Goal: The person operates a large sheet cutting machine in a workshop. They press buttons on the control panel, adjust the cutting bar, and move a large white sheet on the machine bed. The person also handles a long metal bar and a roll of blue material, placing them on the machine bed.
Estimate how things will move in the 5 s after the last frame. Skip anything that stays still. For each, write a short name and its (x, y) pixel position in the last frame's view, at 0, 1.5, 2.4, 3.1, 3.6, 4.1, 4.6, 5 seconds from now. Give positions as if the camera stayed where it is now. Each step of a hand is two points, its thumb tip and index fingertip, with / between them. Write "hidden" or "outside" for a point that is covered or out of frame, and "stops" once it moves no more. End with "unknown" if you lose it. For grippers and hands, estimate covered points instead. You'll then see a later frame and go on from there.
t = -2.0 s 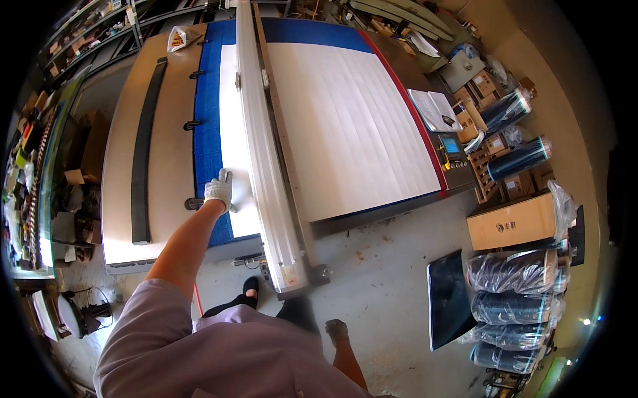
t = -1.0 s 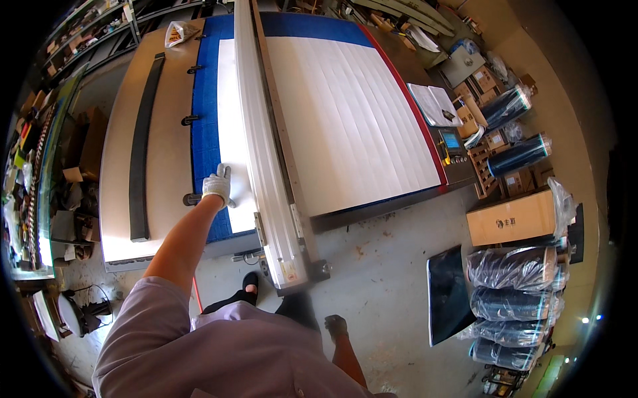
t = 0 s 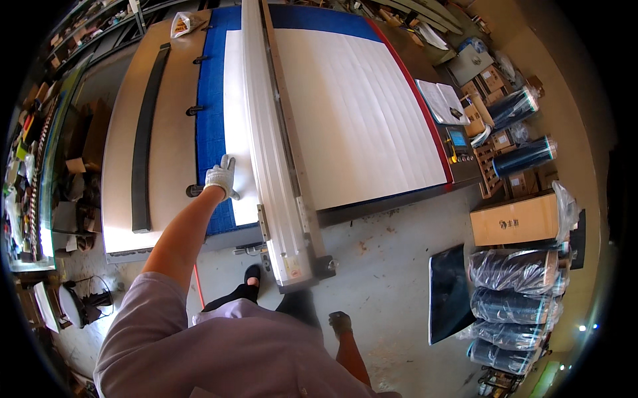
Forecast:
left hand: (237, 200)/(231, 158) (296, 316)/(289, 321) (316, 262)/(311, 265) (346, 215)/(340, 225) (365, 213)/(364, 222) stops
right hand: (329, 316)/(329, 314) (408, 299)/(411, 299) (435, 223)/(436, 225) (453, 164)/(459, 159) stops

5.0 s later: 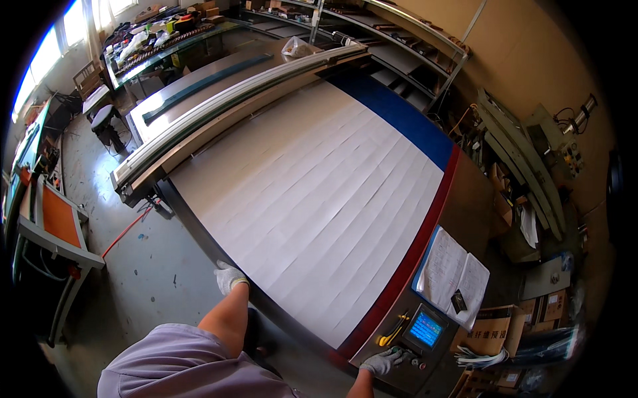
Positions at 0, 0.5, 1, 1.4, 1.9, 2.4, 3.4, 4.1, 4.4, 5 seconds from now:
black marker pen: (411, 347) (411, 347) (411, 347) (411, 347) (411, 347) (411, 347) (357, 338) (336, 333) (312, 319) (310, 308)
left hand: (219, 260)/(220, 272) (221, 261)/(222, 273) (218, 259)/(220, 271) (215, 260)/(216, 272) (206, 257)/(206, 268) (393, 345)/(396, 340) (316, 359)/(315, 356) (315, 356)/(311, 351) (294, 338)/(291, 332) (280, 330)/(279, 326)
right hand: (394, 350)/(403, 351) (395, 350)/(404, 351) (393, 352)/(403, 353) (391, 351)/(403, 351) (390, 350)/(402, 349) (385, 351)/(399, 348) (346, 333)/(349, 333) (327, 330)/(329, 329) (303, 314)/(303, 310) (298, 303)/(299, 301)

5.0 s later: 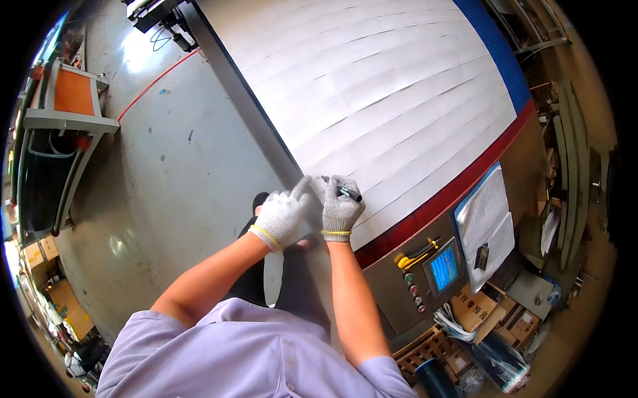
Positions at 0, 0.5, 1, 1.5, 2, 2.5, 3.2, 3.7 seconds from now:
black marker pen: (344, 190) (309, 146) (471, 179) (521, 138) (507, 124) (518, 139) (460, 240) (415, 291)
left hand: (297, 209)/(297, 203) (278, 177)/(282, 165) (341, 155)/(345, 147) (405, 143)/(413, 132) (403, 145)/(412, 136) (404, 142)/(414, 133) (427, 222)/(423, 213) (399, 280)/(397, 271)
right hand: (330, 179)/(332, 177) (299, 138)/(302, 136) (470, 166)/(471, 165) (523, 130)/(519, 129) (509, 119)/(505, 122) (521, 133)/(518, 133) (468, 236)/(458, 233) (416, 284)/(411, 280)

